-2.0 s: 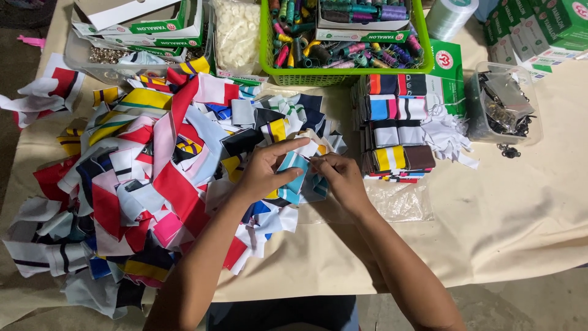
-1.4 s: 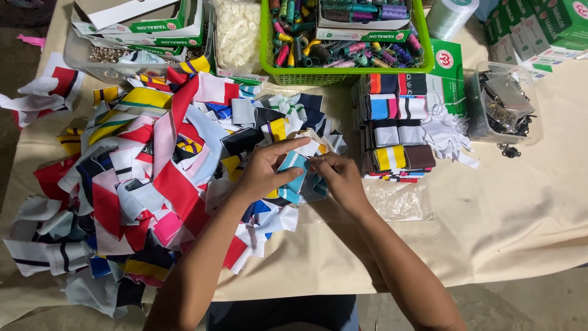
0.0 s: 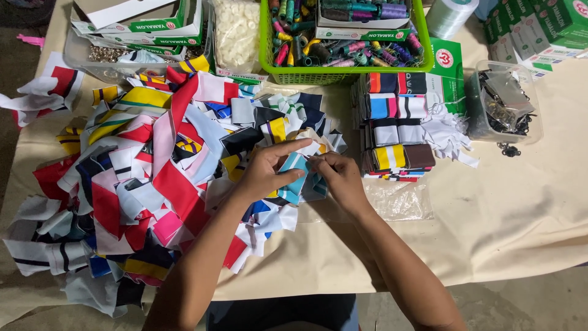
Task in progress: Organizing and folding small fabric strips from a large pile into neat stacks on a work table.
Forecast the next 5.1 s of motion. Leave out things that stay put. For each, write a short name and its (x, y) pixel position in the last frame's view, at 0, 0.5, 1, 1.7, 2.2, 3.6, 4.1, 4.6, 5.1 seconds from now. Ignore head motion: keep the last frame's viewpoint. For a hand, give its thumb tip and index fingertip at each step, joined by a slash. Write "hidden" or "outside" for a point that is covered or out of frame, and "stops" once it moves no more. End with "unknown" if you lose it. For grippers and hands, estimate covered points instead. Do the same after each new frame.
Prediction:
teal and pale blue fabric strip with white stripe: (293, 176) (295, 178) (296, 180) (296, 182) (295, 182) (296, 190) (291, 190) (284, 185) (290, 187)
small black thread snips: (311, 158) (309, 160) (309, 163) (311, 169) (311, 172) (316, 181) (316, 184) (314, 168) (319, 168)
small white fabric label: (310, 149) (314, 151) (315, 154) (316, 156) (317, 157) (324, 162) (318, 159) (306, 137) (317, 150)
left hand: (306, 172)/(314, 136) (311, 177)/(318, 140) (310, 181)/(318, 141) (309, 190)/(320, 146) (303, 197)/(318, 149) (300, 204)/(322, 154) (292, 205)/(314, 153) (288, 195)/(299, 129) (302, 192)/(315, 142)
right hand: (314, 159)/(308, 171) (312, 160)/(316, 177) (312, 162)/(319, 181) (312, 165)/(317, 182) (309, 165)/(319, 184) (311, 167)/(309, 179) (308, 169)/(307, 185) (320, 163)/(312, 174) (319, 153)/(317, 158)

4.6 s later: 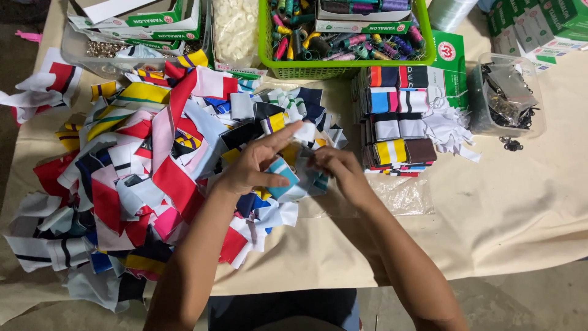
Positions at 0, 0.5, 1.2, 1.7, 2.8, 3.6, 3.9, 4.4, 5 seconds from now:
teal and pale blue fabric strip with white stripe: (283, 179) (289, 182) (291, 178) (282, 166) (298, 193) (305, 197) (290, 215) (314, 230) (308, 175)
small black thread snips: (313, 163) (319, 163) (326, 163) (326, 163) (326, 163) (326, 163) (326, 163) (326, 163) hidden
small white fabric label: (305, 131) (316, 144) hidden hidden hidden hidden hidden hidden hidden
left hand: (288, 189)/(298, 123) (301, 187)/(314, 137) (309, 162)/(311, 133) (278, 132)/(279, 118) (301, 156)/(299, 138) (321, 217)/(321, 253) (290, 216)/(310, 217) (275, 212)/(288, 219) (311, 177)/(299, 184)
right hand: (319, 157)/(311, 169) (319, 148)/(316, 152) (378, 142)/(377, 139) (275, 198)/(283, 212) (295, 182)/(296, 190) (307, 152)/(308, 170) (331, 181)/(297, 200) (302, 228)/(315, 248) (306, 147)/(305, 152)

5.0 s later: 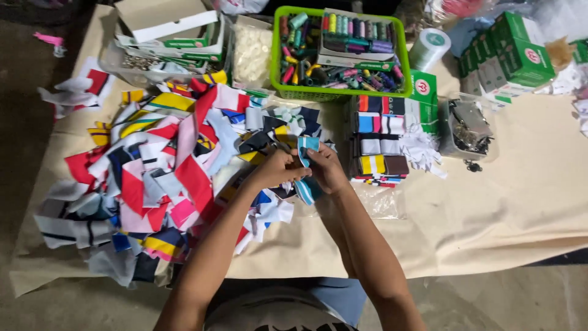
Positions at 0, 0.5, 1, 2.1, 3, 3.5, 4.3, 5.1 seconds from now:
teal and pale blue fabric strip with white stripe: (308, 170) (309, 165) (299, 166) (297, 165) (300, 160) (298, 163) stops
left hand: (310, 172)/(300, 178) (302, 152)/(293, 171) (292, 140)/(286, 159) (298, 142)/(290, 155) (299, 144)/(299, 152) (302, 149)/(302, 148) (299, 148)/(300, 153) (299, 146)/(301, 144)
right hand: (309, 147)/(307, 151) (309, 146)/(309, 150) (293, 164)/(300, 171) (295, 160)/(298, 149) (309, 146)/(304, 154) (309, 147)/(305, 154) (307, 149)/(303, 153) (304, 151)/(302, 152)

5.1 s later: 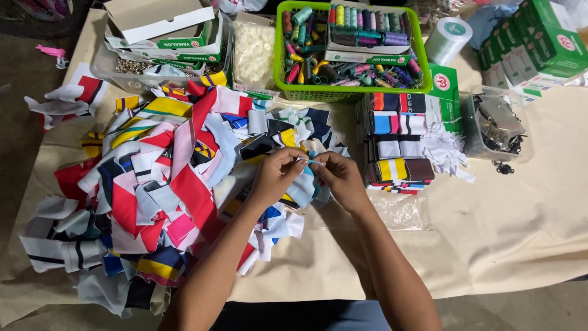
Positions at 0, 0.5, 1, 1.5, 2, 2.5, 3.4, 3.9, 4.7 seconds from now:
teal and pale blue fabric strip with white stripe: (304, 179) (308, 171) (306, 171) (304, 175) (306, 169) (307, 165) (308, 174) (308, 165) (310, 163)
left hand: (307, 160)/(308, 157) (306, 163)/(306, 159) (303, 164)/(306, 161) (289, 154)/(300, 154) (308, 167)/(306, 149) (304, 161)/(305, 160) (300, 163)/(303, 162) (308, 167)/(305, 150) (304, 162)/(306, 157)
right hand: (312, 165)/(310, 165) (313, 167)/(312, 169) (314, 168)/(311, 167) (319, 167)/(309, 162) (317, 163)/(312, 162) (312, 165)/(309, 166) (324, 166)/(312, 160) (314, 167)/(309, 166) (319, 161)/(312, 158)

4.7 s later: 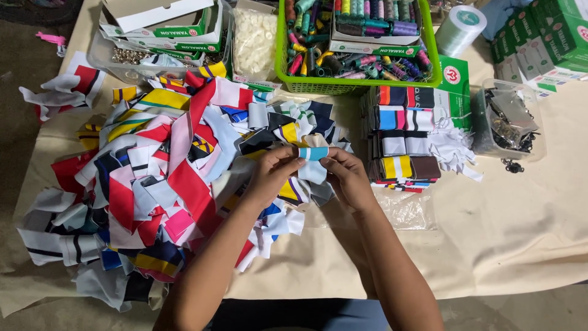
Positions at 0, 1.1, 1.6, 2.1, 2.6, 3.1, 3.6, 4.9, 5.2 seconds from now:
teal and pale blue fabric strip with white stripe: (312, 161) (315, 159) (313, 164) (314, 162) (276, 153) (286, 144) (317, 162) stops
left hand: (306, 159)/(308, 154) (313, 165)/(312, 161) (303, 158)/(308, 154) (310, 163)/(310, 156) (237, 125)/(231, 118) (279, 143)/(278, 132) (314, 170)/(314, 158) (308, 164)/(310, 157) (320, 179)/(317, 172)
right hand: (322, 159)/(314, 155) (320, 157)/(315, 159) (322, 159)/(314, 157) (331, 151)/(315, 146) (308, 183)/(303, 192) (311, 163)/(316, 145) (322, 160)/(318, 157) (316, 165)/(309, 159) (329, 156)/(327, 150)

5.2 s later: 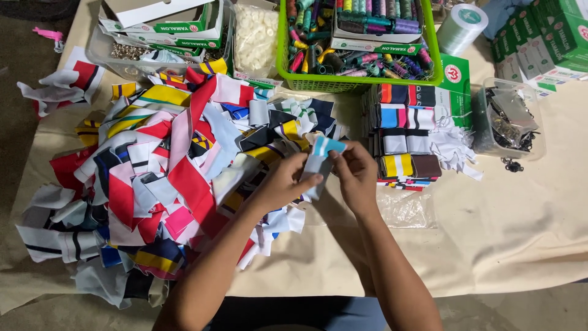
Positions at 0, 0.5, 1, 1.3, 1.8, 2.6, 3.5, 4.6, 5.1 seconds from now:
teal and pale blue fabric strip with white stripe: (320, 161) (311, 185) (306, 186) (306, 189) (307, 190) (306, 190) (310, 185) (314, 178) (314, 182)
left hand: (321, 177)/(318, 170) (319, 175)/(314, 144) (312, 155)/(310, 156) (304, 154)/(309, 148) (313, 161)/(313, 151) (310, 159)/(309, 155) (307, 156)/(311, 152) (311, 160)/(312, 154) (309, 161)/(315, 158)
right hand: (330, 154)/(328, 148) (329, 152)/(327, 149) (321, 157)/(317, 152) (324, 158)/(319, 152) (336, 155)/(323, 142) (317, 162)/(312, 161) (325, 156)/(315, 155) (327, 157)/(319, 151) (335, 160)/(321, 152)

